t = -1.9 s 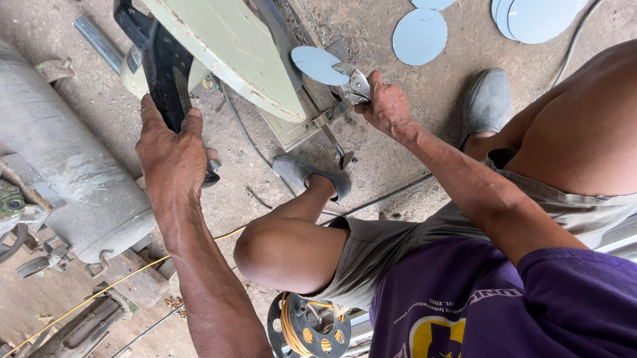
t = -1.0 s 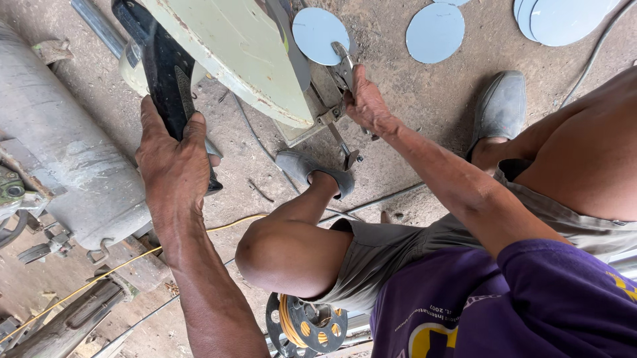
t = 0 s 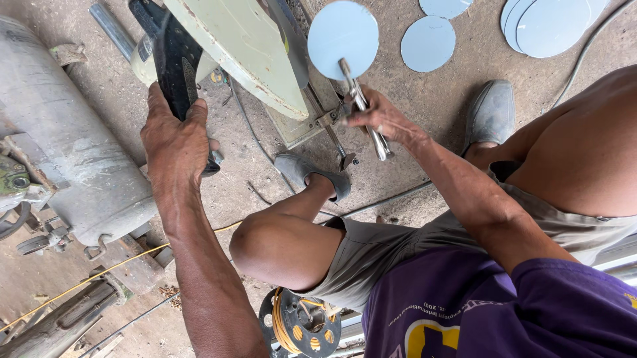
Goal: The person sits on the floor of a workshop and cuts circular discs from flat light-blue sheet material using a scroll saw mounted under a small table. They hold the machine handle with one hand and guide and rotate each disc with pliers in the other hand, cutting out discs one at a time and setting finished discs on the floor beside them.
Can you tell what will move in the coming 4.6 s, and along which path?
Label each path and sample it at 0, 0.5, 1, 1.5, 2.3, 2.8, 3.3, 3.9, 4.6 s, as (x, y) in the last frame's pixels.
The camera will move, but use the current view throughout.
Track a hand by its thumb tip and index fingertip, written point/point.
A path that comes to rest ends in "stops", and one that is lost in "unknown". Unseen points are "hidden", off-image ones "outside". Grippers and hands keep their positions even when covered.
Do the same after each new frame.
light-blue metal disc: (342, 40) (323, 40) (319, 61) (311, 45) (338, 71) (330, 28) (326, 31) (327, 32) (335, 27)
silver locking pliers: (363, 107) (357, 87) (371, 93) (351, 99) (380, 94) (339, 79) (341, 78) (352, 70) (358, 71)
right hand: (348, 121)/(348, 100) (336, 85)/(342, 87) (358, 102)/(356, 102) (342, 112)/(347, 106) (371, 105)/(371, 91) (337, 79)/(340, 66) (345, 101)/(343, 60) (364, 87)/(349, 54) (356, 65)/(362, 73)

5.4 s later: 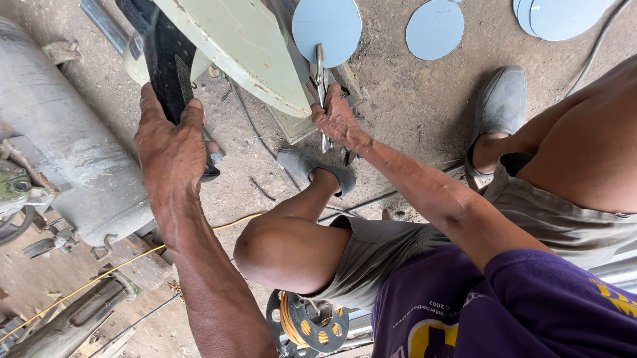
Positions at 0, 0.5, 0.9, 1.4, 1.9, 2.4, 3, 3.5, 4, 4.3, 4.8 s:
light-blue metal disc: (326, 30) (328, 32) (328, 31) (333, 24) (322, 31) (334, 67) (331, 34) (320, 54) (333, 51) (318, 62) (318, 47)
silver locking pliers: (322, 92) (321, 91) (323, 91) (345, 85) (337, 91) (368, 101) (350, 82) (351, 94) (368, 106) (359, 106) (341, 88)
right hand: (315, 102)/(327, 94) (312, 105)/(325, 94) (318, 104)/(330, 95) (336, 91)/(340, 90) (335, 108)/(348, 92) (373, 124)/(383, 99) (340, 92)/(350, 82) (361, 72)/(350, 100) (359, 116)/(356, 101) (352, 119)/(357, 106) (338, 108)/(344, 90)

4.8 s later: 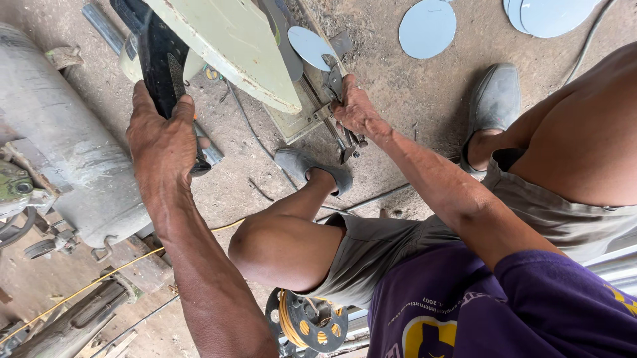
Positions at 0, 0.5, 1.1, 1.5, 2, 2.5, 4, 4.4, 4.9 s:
light-blue metal disc: (313, 48) (312, 42) (312, 53) (322, 70) (383, 13) (381, 17) (311, 56) (319, 34) (318, 51)
silver locking pliers: (336, 87) (331, 83) (339, 93) (367, 107) (413, 96) (405, 82) (349, 94) (355, 90) (360, 87)
pale green saw head with black handle: (206, 48) (206, 51) (205, 53) (207, 55) (206, 31) (208, 34) (206, 52) stops
left hand: (189, 100)/(141, 84) (188, 104)/(142, 86) (190, 100)/(142, 82) (194, 95)/(149, 79) (197, 90)/(164, 79) (196, 89)/(157, 75) (192, 95)/(146, 79) stops
right hand: (334, 107)/(339, 90) (327, 103)/(334, 83) (347, 79)/(345, 100) (364, 117)/(371, 109) (411, 117)/(403, 103) (389, 99)/(388, 87) (341, 94)/(344, 85) (347, 111)/(350, 82) (361, 108)/(360, 82)

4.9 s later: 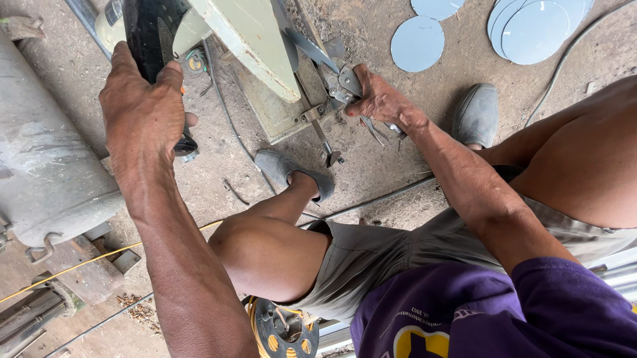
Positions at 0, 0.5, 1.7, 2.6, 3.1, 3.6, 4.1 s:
light-blue metal disc: (312, 51) (320, 56) (307, 45) (330, 34) (371, 24) (328, 14) (313, 13)
silver locking pliers: (350, 92) (357, 86) (329, 84) (354, 109) (386, 94) (355, 52) (334, 53)
pale green saw head with black handle: (198, 29) (197, 30) (200, 23) (195, 22) (196, 15) (196, 26) (198, 29)
left hand: (176, 69)/(128, 46) (175, 69)/(131, 46) (173, 74)/(133, 51) (176, 65)/(139, 47) (181, 61)/(154, 49) (177, 59)/(143, 43) (174, 71)/(145, 48)
right hand: (350, 113)/(351, 87) (363, 106)/(365, 80) (330, 102)/(337, 77) (344, 120)/(344, 98) (370, 105)/(356, 91) (353, 67)/(355, 66) (334, 68)/(333, 66)

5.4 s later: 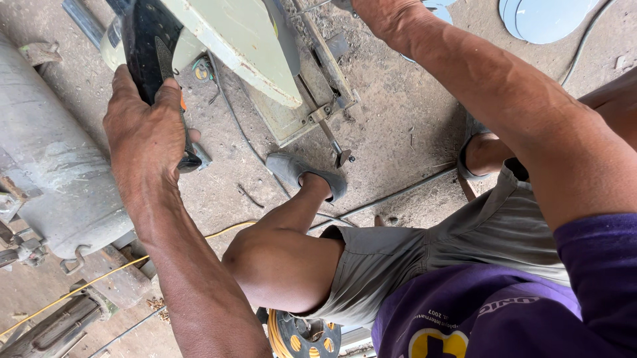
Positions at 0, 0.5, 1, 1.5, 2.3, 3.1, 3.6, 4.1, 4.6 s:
light-blue metal disc: hidden hidden (317, 11) (311, 13) (331, 17) (304, 36) (322, 31) (320, 27) (317, 25)
silver locking pliers: hidden hidden (363, 27) (345, 37) (367, 65) (320, 79) (346, 77) (327, 79) (321, 76)

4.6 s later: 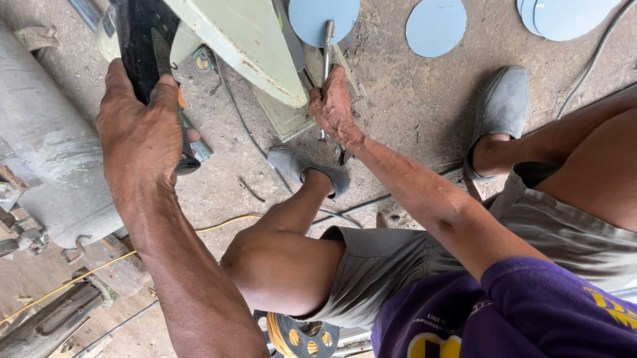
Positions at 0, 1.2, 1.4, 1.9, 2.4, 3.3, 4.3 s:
light-blue metal disc: (323, 15) outside (323, 6) (336, 40) (323, 19) (335, 3) (336, 32)
silver locking pliers: (326, 70) (352, 28) (360, 36) (398, 41) (346, 66) (355, 47) (392, 26)
left hand: (170, 83)/(133, 61) (173, 78)/(139, 56) (171, 78)/(137, 54) (174, 78)/(134, 57) (173, 77)/(137, 54) (173, 76)/(140, 56) (176, 69)/(126, 51)
right hand: (317, 86)/(325, 74) (360, 56)/(357, 40) (369, 65)/(367, 49) (403, 66)/(401, 52) (336, 73)/(335, 58) (357, 75)/(360, 45) (419, 34)/(398, 17)

